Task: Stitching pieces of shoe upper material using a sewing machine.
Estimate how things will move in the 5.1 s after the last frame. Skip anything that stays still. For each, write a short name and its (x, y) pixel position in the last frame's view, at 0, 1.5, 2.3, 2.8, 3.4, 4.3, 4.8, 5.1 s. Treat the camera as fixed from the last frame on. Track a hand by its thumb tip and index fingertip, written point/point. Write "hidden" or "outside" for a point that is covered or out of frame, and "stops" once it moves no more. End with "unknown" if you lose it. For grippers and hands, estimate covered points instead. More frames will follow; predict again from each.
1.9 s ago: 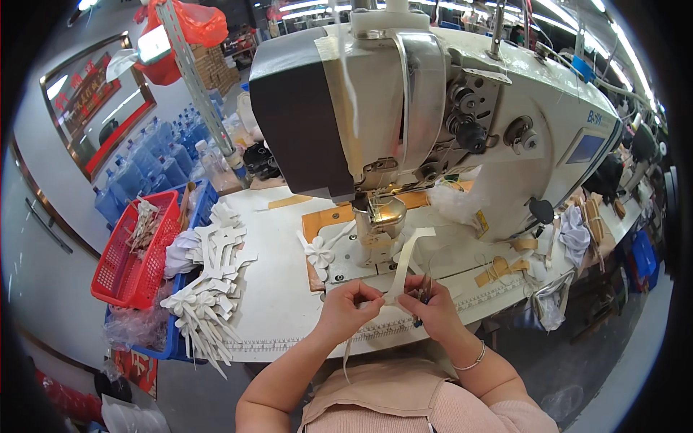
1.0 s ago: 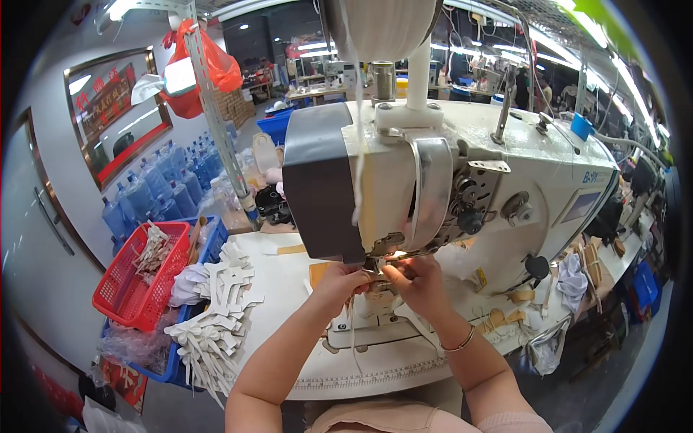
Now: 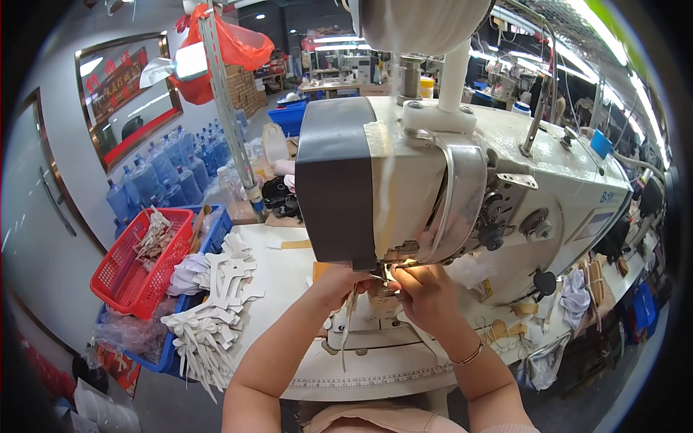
left hand: (381, 269)/(376, 268) (374, 287)/(371, 274) (374, 268)/(374, 258) (377, 264)/(380, 244) (379, 288)/(374, 283) (366, 282)/(369, 275) stops
right hand: (398, 288)/(396, 272) (413, 293)/(405, 277) (418, 296)/(408, 281) (412, 299)/(406, 280) (415, 304)/(402, 287) (417, 281)/(406, 268) (411, 296)/(399, 281) (425, 289)/(421, 273)

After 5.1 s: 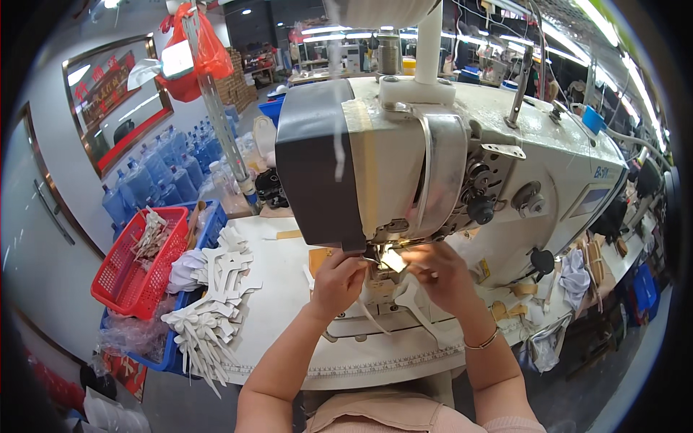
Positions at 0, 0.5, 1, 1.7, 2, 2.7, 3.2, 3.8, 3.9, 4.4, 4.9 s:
white branched shoe upper with thin strap: (389, 260) (329, 277) (321, 304) (332, 309) (333, 311) (336, 320) (345, 337) (347, 339) (346, 339) (348, 337) (351, 336)
small metal thread snips: hidden hidden (336, 311) (356, 315) (359, 318) (356, 332) (390, 327) (376, 335) (365, 338) (378, 336) (391, 319)
left hand: (360, 266)/(365, 264) (344, 262)/(345, 257) (328, 321)/(328, 310) (335, 328)/(335, 316) (335, 328)/(336, 317) (339, 336)/(343, 333) (328, 342)/(337, 341) (332, 344)/(338, 346) stops
right hand: (421, 272)/(416, 256) (431, 297)/(432, 270) (346, 322)/(347, 306) (360, 322)/(363, 311) (368, 324)/(369, 314) (362, 338)/(361, 325) (388, 332)/(385, 319) (368, 341)/(369, 331) (367, 343)/(368, 333) (369, 343)/(376, 330) (387, 323)/(398, 314)

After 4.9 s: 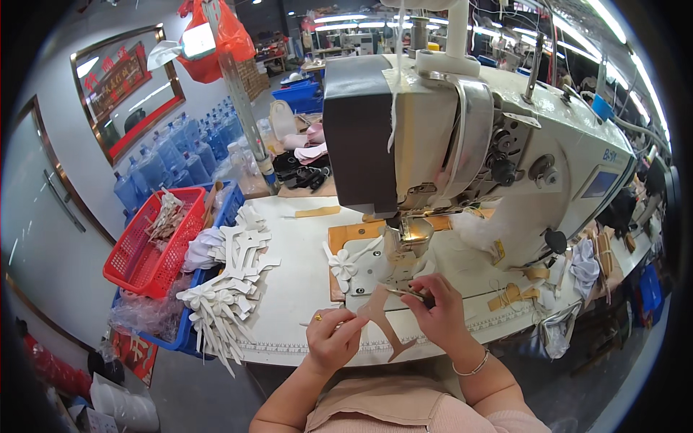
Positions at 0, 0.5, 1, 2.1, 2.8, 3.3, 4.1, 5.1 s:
white branched shoe upper with thin strap: (375, 306) (241, 264) stops
white branched shoe upper piece: (428, 268) (421, 280) (426, 277) (452, 287) (434, 303) (427, 304) (421, 307) (413, 232)
white strap with flower ornament: (342, 264) (342, 264) (342, 264) (350, 293) (381, 322) (378, 322) (378, 323) (371, 255)
small metal thread snips: (412, 293) (452, 291) (464, 311) (457, 290) (439, 304) (431, 306) (422, 317) (430, 234)
left hand: (356, 320)/(364, 318) (239, 265)/(236, 264) (327, 265)/(326, 262) (352, 286)/(356, 280) (401, 317)/(395, 317) (402, 317)/(397, 315) (398, 319)/(394, 320) (386, 238)/(390, 234)
right hand: (407, 297)/(418, 288) (444, 292)/(449, 286) (458, 317)/(466, 305) (443, 286)/(433, 294) (422, 302)/(414, 305) (415, 313)/(413, 303) (429, 328)/(429, 314) (408, 231)/(410, 228)

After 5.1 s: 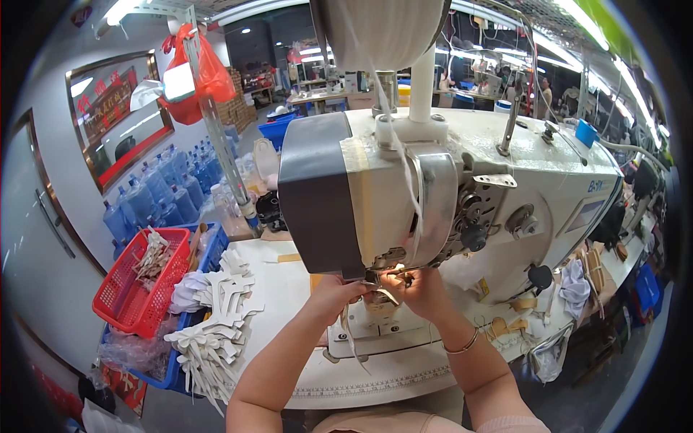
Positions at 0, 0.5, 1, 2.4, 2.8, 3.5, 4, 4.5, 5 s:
white strap with flower ornament: (348, 307) (346, 309) (347, 309) (399, 325) hidden hidden hidden hidden hidden
small metal thread snips: (408, 280) (406, 309) (395, 308) (442, 276) (414, 321) (408, 322) (403, 323) (408, 318) (413, 314)
right hand: (386, 280)/(388, 275) (387, 311)/(393, 278) (391, 297)/(387, 280) (438, 274)/(433, 269) (416, 301)/(407, 283) (408, 287)/(397, 278) (402, 317)/(394, 297) (409, 309)/(390, 293) (406, 301)/(392, 288)

